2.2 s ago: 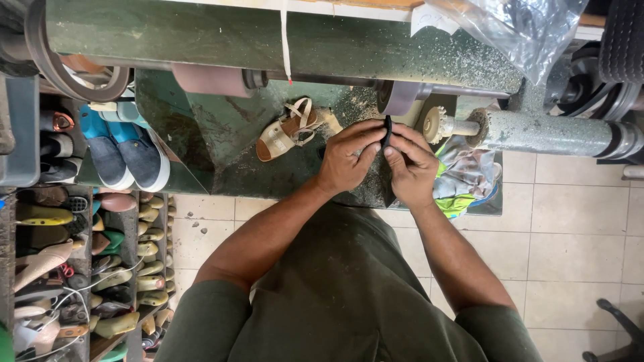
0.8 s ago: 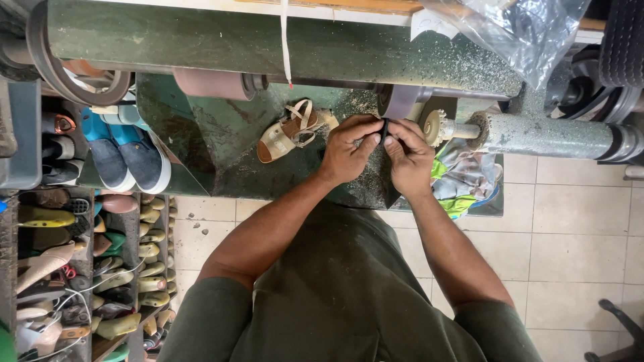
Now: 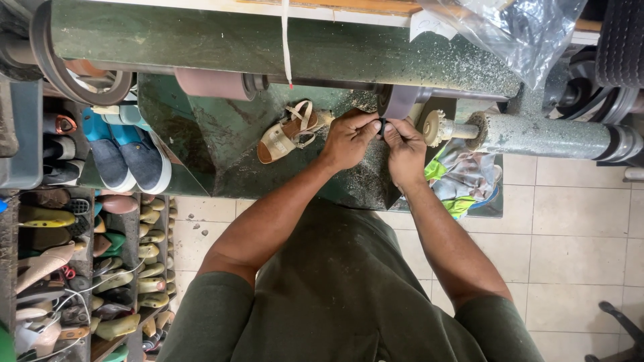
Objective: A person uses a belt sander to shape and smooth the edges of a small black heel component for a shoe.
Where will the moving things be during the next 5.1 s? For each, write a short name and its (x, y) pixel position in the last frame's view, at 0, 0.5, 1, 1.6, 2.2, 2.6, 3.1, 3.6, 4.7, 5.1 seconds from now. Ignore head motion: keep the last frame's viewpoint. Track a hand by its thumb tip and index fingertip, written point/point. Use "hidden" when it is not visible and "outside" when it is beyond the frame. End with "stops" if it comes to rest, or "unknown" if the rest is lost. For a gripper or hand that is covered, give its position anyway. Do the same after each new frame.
left hand: (375, 124)/(381, 114) (376, 113)/(382, 117) (377, 131)/(378, 125) (375, 118)/(379, 130) (374, 133)/(379, 127) (374, 121)/(378, 119) (379, 138)/(382, 130) (374, 119)/(379, 115) (380, 136)/(382, 124) (376, 123)/(378, 114)
right hand: (387, 124)/(380, 121) (383, 117)/(376, 126) (379, 143)/(381, 125) (375, 133)/(376, 125) (381, 147)/(386, 127) (378, 131)/(383, 119) (381, 150)/(388, 130) (377, 131)/(381, 121) (388, 139)/(387, 125) (384, 125)/(382, 118)

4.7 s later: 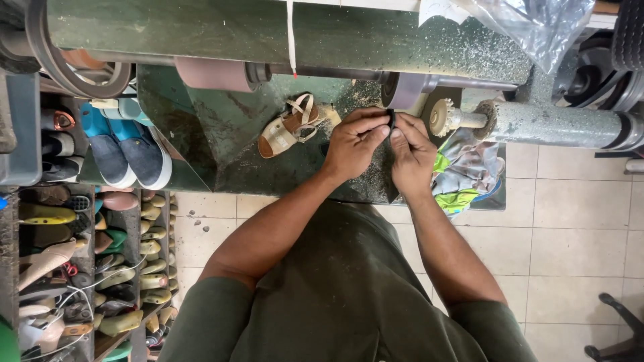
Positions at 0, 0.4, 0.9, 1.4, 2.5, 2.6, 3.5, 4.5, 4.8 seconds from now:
small black heel piece: (390, 120) (387, 115) (397, 132) (380, 133) (390, 119) (399, 120) (393, 121) (385, 125) (383, 105)
left hand: (385, 128)/(388, 116) (380, 115)/(383, 106) (393, 143)/(395, 131) (372, 126)/(372, 126) (384, 114)/(388, 113) (388, 133)/(390, 135) (383, 135)/(382, 140) (376, 131)/(377, 135) (382, 111)/(384, 117)
right hand: (394, 130)/(392, 116) (389, 117)/(387, 110) (398, 153)/(398, 130) (392, 135)/(386, 127) (388, 131)/(391, 127) (396, 137)/(394, 131) (395, 136)/(392, 115) (387, 137)/(383, 128) (387, 128)/(387, 118)

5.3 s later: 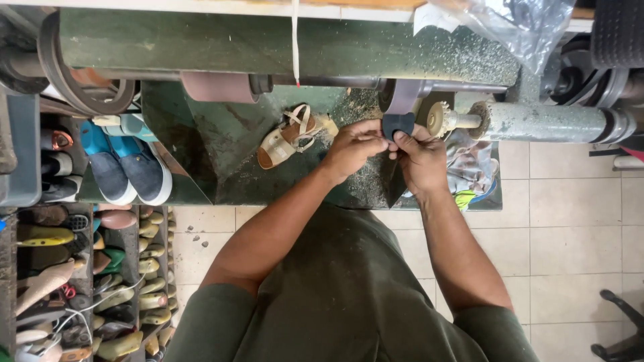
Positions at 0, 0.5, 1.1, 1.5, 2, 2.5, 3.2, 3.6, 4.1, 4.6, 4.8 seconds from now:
small black heel piece: (397, 126) (388, 120) (381, 124) (381, 119) (382, 127) (381, 116) (386, 131) (378, 111) (375, 117) (387, 133) (379, 122)
left hand: (389, 143)/(390, 125) (392, 145)/(391, 125) (373, 119)/(375, 119) (371, 116)/(369, 120) (369, 121)/(367, 128) (369, 112)/(367, 120) (375, 129)/(373, 135) (372, 112)/(372, 118) (370, 125)/(369, 127) (375, 123)/(374, 129) (365, 117)/(365, 122)
right hand: (397, 133)/(398, 127) (395, 117)/(396, 117) (381, 133)/(384, 127) (382, 131)/(382, 119) (381, 135)/(380, 127) (380, 139)/(376, 117) (387, 139)/(382, 130) (380, 137)/(375, 114) (371, 153)/(370, 119) (390, 141)/(385, 130) (384, 135)/(381, 121)

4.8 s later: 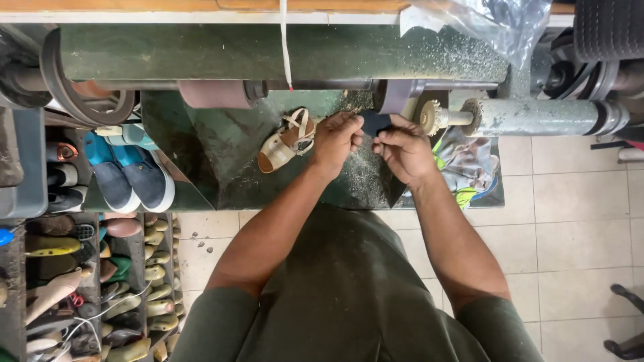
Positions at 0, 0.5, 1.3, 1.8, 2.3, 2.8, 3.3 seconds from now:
small black heel piece: (375, 124) (405, 142) outside (557, 180) (598, 183) (538, 183) (460, 310)
left hand: (361, 120)/(361, 125) (391, 148)/(390, 146) (413, 216)/(407, 205) (507, 214)/(501, 197) (597, 189)/(585, 177) (495, 224)/(484, 200) (457, 289)/(458, 288)
right hand: (381, 136)/(377, 123) (410, 164)/(408, 156) outside (573, 185)/(569, 183) (610, 189)/(593, 196) (548, 194)/(544, 188) (482, 317)/(481, 311)

